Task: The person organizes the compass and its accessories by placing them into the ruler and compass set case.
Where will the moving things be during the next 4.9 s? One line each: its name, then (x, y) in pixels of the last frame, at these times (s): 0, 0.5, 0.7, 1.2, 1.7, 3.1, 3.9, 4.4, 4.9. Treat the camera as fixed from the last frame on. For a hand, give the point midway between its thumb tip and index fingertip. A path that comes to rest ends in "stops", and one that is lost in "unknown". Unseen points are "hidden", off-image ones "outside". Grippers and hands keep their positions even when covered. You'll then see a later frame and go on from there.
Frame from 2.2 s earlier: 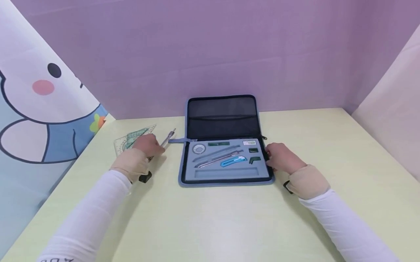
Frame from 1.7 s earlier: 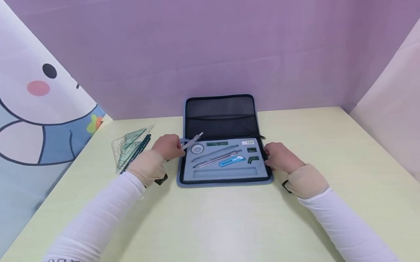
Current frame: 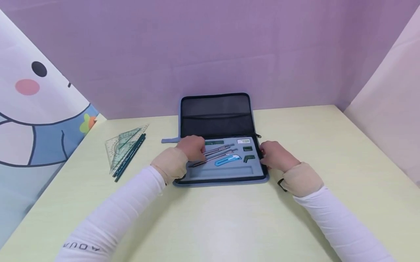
dark green pencil: (131, 159) (131, 159) (131, 159) (131, 159) (131, 159) (138, 146) (139, 151) (148, 150) (166, 151)
left hand: (202, 157) (204, 156) (203, 155) (204, 156) (201, 153) (134, 154) (133, 157) (139, 156) (156, 155)

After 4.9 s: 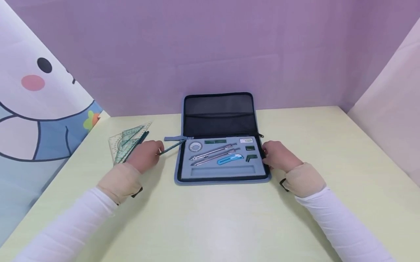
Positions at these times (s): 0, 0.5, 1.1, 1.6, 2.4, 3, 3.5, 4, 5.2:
dark green pencil: (169, 148) (193, 156) (218, 162) (227, 170) (229, 173) (224, 173) stops
left hand: (158, 153) (179, 159) (199, 165) (216, 170) (221, 172) (219, 171) (201, 158) (168, 150) (130, 155)

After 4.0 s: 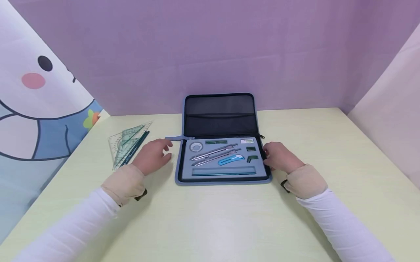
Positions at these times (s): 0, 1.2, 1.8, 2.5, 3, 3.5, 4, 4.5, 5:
dark green pencil: (136, 148) (140, 144) (143, 146) (166, 141) (197, 151) (219, 163) (228, 169) stops
left hand: (169, 150) (130, 155) (131, 155) (150, 151) (176, 158) (198, 165) (209, 169) (213, 171) (213, 172)

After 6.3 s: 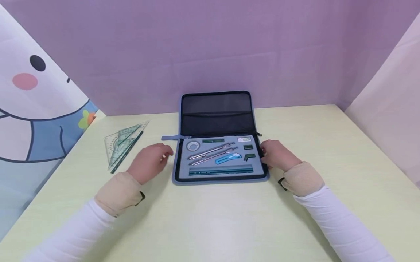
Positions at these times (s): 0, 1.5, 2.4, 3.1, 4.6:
dark green pencil: (127, 153) (139, 145) (183, 153) (212, 166) (227, 167)
left hand: (167, 157) (128, 155) (165, 161) (191, 169) (208, 167)

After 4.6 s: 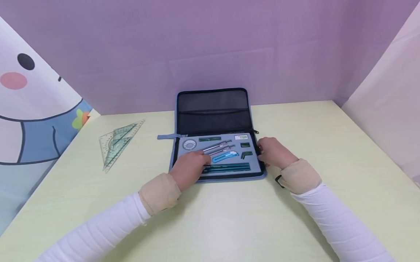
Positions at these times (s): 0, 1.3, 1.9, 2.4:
left hand: (205, 165) (198, 166) (142, 147) (113, 143)
right hand: (258, 154) (258, 151) (253, 130) (253, 116)

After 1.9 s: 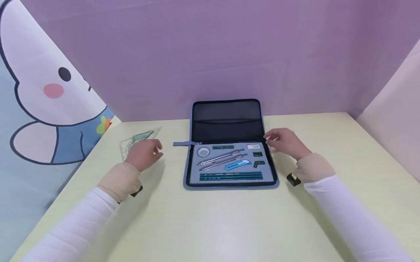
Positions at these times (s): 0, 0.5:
left hand: (160, 152) (132, 148)
right hand: (266, 140) (266, 126)

